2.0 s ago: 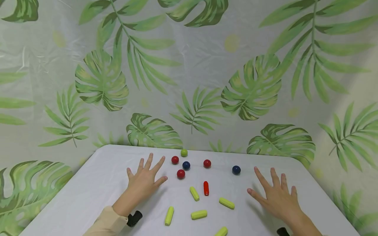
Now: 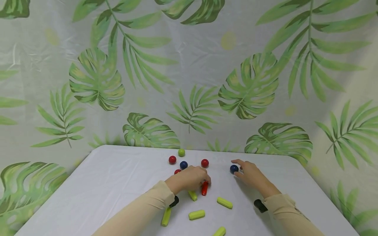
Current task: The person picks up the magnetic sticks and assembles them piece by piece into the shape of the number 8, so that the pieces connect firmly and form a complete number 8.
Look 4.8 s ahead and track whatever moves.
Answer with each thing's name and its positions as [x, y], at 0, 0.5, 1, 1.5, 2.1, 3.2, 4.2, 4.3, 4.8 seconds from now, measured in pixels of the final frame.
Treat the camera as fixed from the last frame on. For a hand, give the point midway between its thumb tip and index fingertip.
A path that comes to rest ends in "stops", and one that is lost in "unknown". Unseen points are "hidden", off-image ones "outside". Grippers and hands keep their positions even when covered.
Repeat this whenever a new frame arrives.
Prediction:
red magnetic stick: [205, 188] [208, 189] [210, 187] [211, 181] [211, 177] [218, 178] stops
dark blue magnetic ball: [234, 169] [234, 169] [234, 169] [235, 171] [232, 175] [228, 179] stops
left hand: [207, 184] [208, 185] [208, 185] [208, 181] [208, 178] [214, 178] [215, 178] [215, 178] [213, 173]
right hand: [235, 167] [235, 168] [234, 169] [235, 170] [233, 175] [228, 179] stops

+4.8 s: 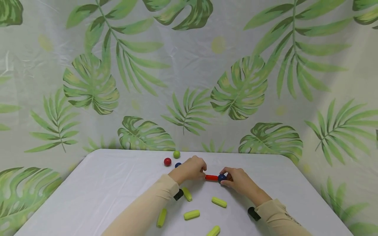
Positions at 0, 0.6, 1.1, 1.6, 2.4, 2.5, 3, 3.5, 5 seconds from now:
dark blue magnetic ball: [178, 165] [178, 165] [178, 165] [179, 168] [179, 168] [179, 168] [179, 167] [180, 166] [190, 171]
left hand: [207, 173] [197, 160] [187, 158] [184, 162] [185, 165] [185, 165] [184, 165] [185, 165] [195, 170]

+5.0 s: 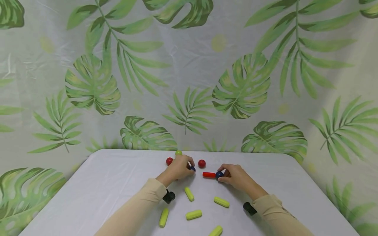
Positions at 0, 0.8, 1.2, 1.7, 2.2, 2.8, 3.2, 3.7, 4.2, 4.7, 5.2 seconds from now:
left hand: [197, 170] [201, 175] [202, 175] [202, 174] [201, 173] [201, 173] [198, 172] [193, 180] [191, 190] [192, 192] [192, 193]
right hand: [220, 176] [219, 175] [218, 176] [218, 176] [214, 174] [206, 173] [204, 173] [203, 173] [201, 173] stops

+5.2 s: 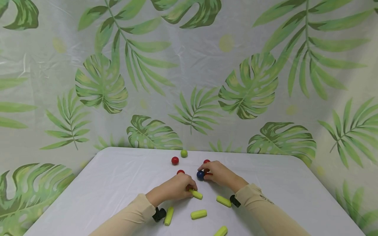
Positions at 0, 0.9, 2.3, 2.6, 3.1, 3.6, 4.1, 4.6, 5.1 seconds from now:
lime green magnetic stick: [196, 194] [194, 187] [198, 182] stops
lime green magnetic stick: [169, 216] [169, 216] [175, 217] stops
left hand: [197, 193] [195, 189] [200, 185] [200, 185] [202, 185] [202, 185] [201, 186] [195, 177] [185, 163]

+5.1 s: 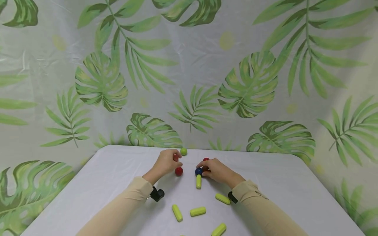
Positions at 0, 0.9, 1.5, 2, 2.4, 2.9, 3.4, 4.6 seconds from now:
red magnetic ball: [179, 171] [181, 172] [180, 172] [181, 175] [184, 180] [188, 185] [193, 188] [195, 189]
left hand: [184, 161] [187, 171] [185, 173] [186, 176] [188, 179] [192, 185] [196, 188] [200, 189]

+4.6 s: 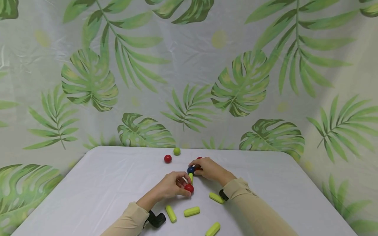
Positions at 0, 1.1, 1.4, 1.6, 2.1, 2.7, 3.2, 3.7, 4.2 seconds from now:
right hand: [195, 169] [195, 169] [200, 167] [205, 168] [212, 172] [213, 173] [214, 180] [217, 195] [219, 199]

